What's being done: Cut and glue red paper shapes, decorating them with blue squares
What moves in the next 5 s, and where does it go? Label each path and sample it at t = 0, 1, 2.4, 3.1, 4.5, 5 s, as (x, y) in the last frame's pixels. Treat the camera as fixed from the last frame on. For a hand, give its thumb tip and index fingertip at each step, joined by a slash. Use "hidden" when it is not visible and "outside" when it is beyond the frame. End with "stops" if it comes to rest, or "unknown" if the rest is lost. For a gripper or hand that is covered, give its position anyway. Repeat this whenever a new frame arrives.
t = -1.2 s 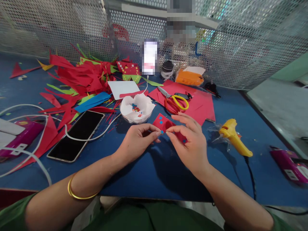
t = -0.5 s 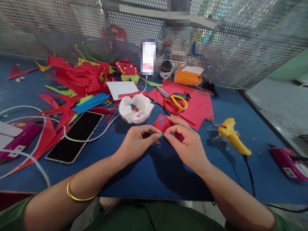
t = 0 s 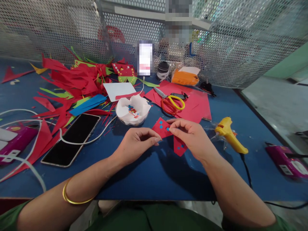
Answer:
red paper cutout with blue squares: (171, 133) (169, 135) (166, 135) (164, 132) (165, 139) (166, 139)
small blue paper square: (168, 129) (167, 131) (165, 132) (160, 133) (157, 135) (158, 135)
left hand: (161, 139)/(161, 141) (155, 136)/(152, 128) (160, 135)/(159, 137) stops
right hand: (170, 129)/(170, 132) (169, 131)/(170, 133) (168, 131)/(168, 135) (164, 132)/(163, 136) (167, 132)/(167, 126) (168, 132)/(168, 126)

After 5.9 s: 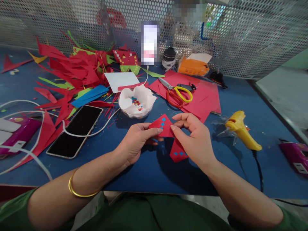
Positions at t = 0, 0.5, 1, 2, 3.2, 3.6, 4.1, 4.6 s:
red paper cutout with blue squares: (171, 134) (170, 134) (170, 134) (171, 134) (178, 134) (174, 138) (169, 134) (169, 128)
small blue paper square: (162, 128) hidden hidden hidden (165, 128) (159, 137) hidden hidden
left hand: (166, 129)/(164, 131) (167, 127)/(164, 130) (166, 126)/(164, 130) (165, 126)/(163, 129) (157, 117)/(154, 117) (162, 121)/(159, 130) (164, 128)/(172, 121) (158, 119)/(164, 121)
right hand: (174, 126)/(173, 120) (173, 126)/(173, 120) (172, 126)/(172, 121) (172, 126)/(172, 121) (178, 124)/(178, 119) (172, 131)/(171, 127) (176, 127)/(169, 123) (183, 120)/(178, 115)

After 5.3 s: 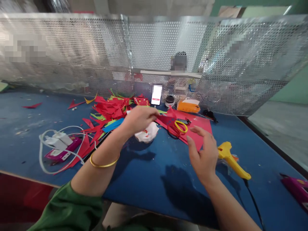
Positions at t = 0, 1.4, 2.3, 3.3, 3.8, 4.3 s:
scissors with red and yellow handles: (177, 127) (173, 122) (185, 119) (193, 124) stops
large notched red paper sheet: (193, 126) (193, 126) (193, 126) (176, 122) (184, 115) (179, 153)
left hand: (154, 118)/(158, 118) (176, 125)/(173, 136) (177, 150)/(174, 157) (180, 151)/(176, 158) (167, 137)/(169, 139) (177, 140)/(174, 139)
right hand: (186, 137)/(190, 129) (178, 128)/(181, 125) (187, 124)/(191, 121) (174, 126)/(177, 121) (193, 111)/(190, 111) (185, 150)/(185, 151)

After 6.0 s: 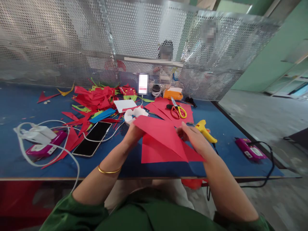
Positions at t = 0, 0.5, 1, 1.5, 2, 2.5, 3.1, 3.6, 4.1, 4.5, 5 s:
scissors with red and yellow handles: (177, 109) (181, 104) (185, 99) (182, 116) (186, 117) (189, 117) (199, 116) (223, 110) (169, 172) (193, 157) (182, 139)
large notched red paper sheet: (164, 140) (161, 135) (157, 131) (156, 129) (160, 132) (161, 126) (166, 126) (166, 114) (153, 155) (158, 147) (166, 164)

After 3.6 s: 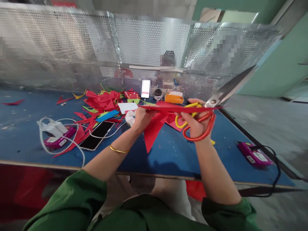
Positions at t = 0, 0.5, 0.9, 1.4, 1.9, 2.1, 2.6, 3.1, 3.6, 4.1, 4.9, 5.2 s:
scissors with red and yellow handles: (208, 108) (160, 167) (185, 155) (176, 138) (179, 131) (184, 135) (192, 166) (181, 168) (172, 156) (171, 145) stops
large notched red paper sheet: (161, 114) (148, 152) (153, 144) (160, 162) (156, 158) (156, 161) (159, 168) (159, 168) (159, 167) (163, 160) stops
right hand: (183, 112)/(189, 106) (171, 158)/(157, 151) (176, 153)/(177, 140) (167, 137)/(168, 138) (165, 133)/(173, 133) (173, 134)/(178, 132) (192, 174)/(182, 167) (181, 170)/(179, 167) (170, 164)/(171, 173) (170, 153)/(169, 160) (167, 150)/(168, 158) (167, 150)/(174, 159)

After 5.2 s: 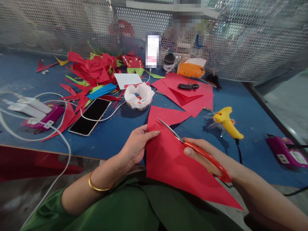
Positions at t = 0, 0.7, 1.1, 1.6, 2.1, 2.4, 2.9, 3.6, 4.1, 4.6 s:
scissors with red and yellow handles: (189, 145) (187, 145) (185, 144) (182, 142) (182, 143) (182, 142) (182, 142) (179, 141) (178, 141) (178, 138)
large notched red paper sheet: (172, 156) (170, 154) (163, 153) (161, 153) (161, 153) (162, 154) (161, 153) (161, 154) (160, 156) (160, 159)
left hand: (162, 132)/(162, 127) (161, 128)/(161, 126) (157, 123)/(154, 122) (158, 125)/(154, 124) (158, 125)/(155, 124) (157, 122)/(154, 125) stops
right hand: (181, 150)/(188, 159) (178, 148)/(186, 156) (177, 148)/(184, 154) (175, 148)/(181, 153) (172, 147)/(183, 153) (171, 147)/(185, 152) (173, 146)/(184, 152) (169, 146)/(182, 151) (169, 147)/(179, 150) (168, 143)/(177, 146)

